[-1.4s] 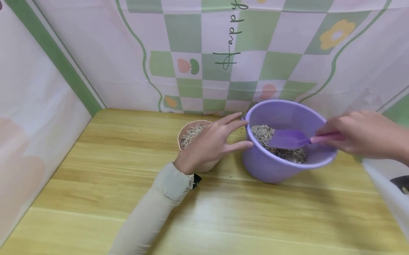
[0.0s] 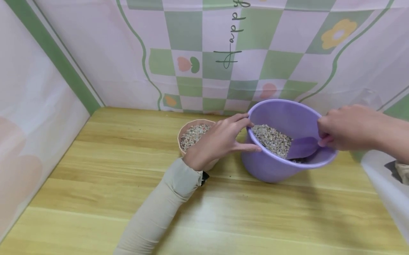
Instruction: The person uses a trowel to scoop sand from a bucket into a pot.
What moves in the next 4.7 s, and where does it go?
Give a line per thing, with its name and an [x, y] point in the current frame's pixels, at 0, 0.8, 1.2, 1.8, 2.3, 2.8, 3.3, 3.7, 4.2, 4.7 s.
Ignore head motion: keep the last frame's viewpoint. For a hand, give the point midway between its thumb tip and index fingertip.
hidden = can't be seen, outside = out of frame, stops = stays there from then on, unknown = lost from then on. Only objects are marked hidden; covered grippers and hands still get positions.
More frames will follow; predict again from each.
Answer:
purple trowel with pink handle: [311, 145] [302, 147] [302, 147] [298, 147] [298, 147] [298, 147] [295, 148] stops
right hand: [333, 145] [319, 145] [318, 146] [313, 148] [313, 149] [313, 149] [309, 149] [307, 149] stops

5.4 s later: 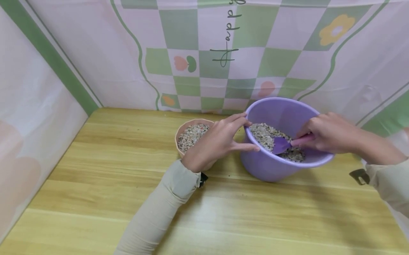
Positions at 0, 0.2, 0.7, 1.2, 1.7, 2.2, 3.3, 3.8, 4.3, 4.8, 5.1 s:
purple trowel with pink handle: [289, 144] [288, 144] [287, 143] [286, 142] [285, 140] [284, 139] [283, 137] [283, 135] [285, 133] [288, 131] [290, 130]
right hand: [303, 146] [303, 145] [303, 145] [302, 144] [303, 142] [302, 140] [306, 137] [307, 135] [309, 135] [313, 135] [314, 134]

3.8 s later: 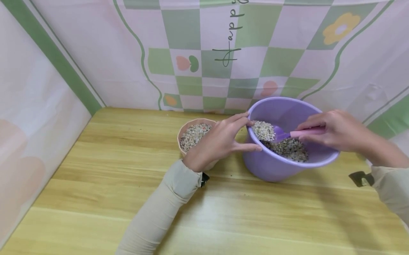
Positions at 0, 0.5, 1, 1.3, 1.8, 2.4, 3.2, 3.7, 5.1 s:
purple trowel with pink handle: [286, 135] [287, 133] [291, 131] [293, 130] [298, 128] [302, 124] [298, 121] [292, 121] [254, 127]
left hand: [265, 139] [265, 139] [265, 138] [265, 138] [265, 138] [264, 135] [235, 132] [219, 135] [201, 141]
right hand: [310, 135] [312, 135] [317, 135] [317, 134] [323, 132] [329, 128] [326, 124] [319, 124] [278, 128]

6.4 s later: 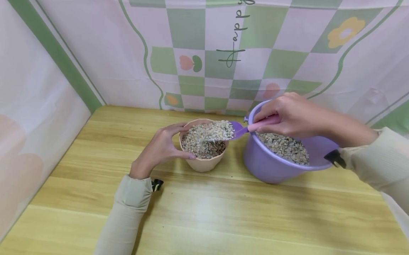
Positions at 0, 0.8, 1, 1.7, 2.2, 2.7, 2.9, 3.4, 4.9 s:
purple trowel with pink handle: [242, 130] [240, 132] [240, 130] [242, 121] [251, 116] [281, 107] [293, 107] [302, 119] [307, 145]
left hand: [201, 143] [201, 144] [202, 144] [201, 144] [201, 143] [201, 141] [203, 140] [212, 136] [264, 134]
right hand: [261, 131] [257, 132] [259, 132] [260, 124] [278, 118] [304, 110] [317, 110] [327, 122] [325, 147]

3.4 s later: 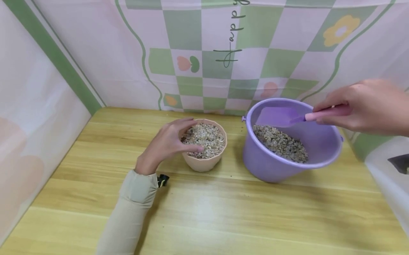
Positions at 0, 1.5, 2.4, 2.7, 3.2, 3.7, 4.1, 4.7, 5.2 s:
purple trowel with pink handle: [298, 118] [304, 143] [311, 147] [312, 149] [307, 151] [304, 152] [302, 150] [300, 151] [299, 150]
left hand: [210, 136] [261, 133] [268, 142] stops
right hand: [323, 121] [323, 145] [330, 148] [331, 150] [324, 151] [321, 151] [318, 150] [314, 152] [313, 153]

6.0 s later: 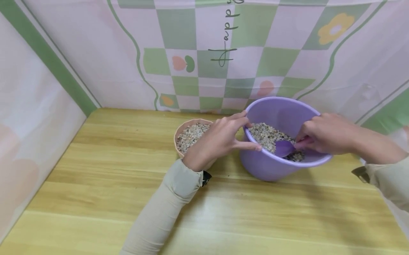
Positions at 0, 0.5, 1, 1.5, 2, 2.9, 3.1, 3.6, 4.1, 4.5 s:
purple trowel with pink handle: [292, 147] [289, 145] [288, 143] [286, 142] [285, 141] [282, 139] [281, 139] [280, 138] [281, 137] [281, 135]
right hand: [304, 148] [302, 146] [301, 145] [301, 144] [301, 141] [301, 139] [300, 138] [299, 138] [300, 137] [303, 136]

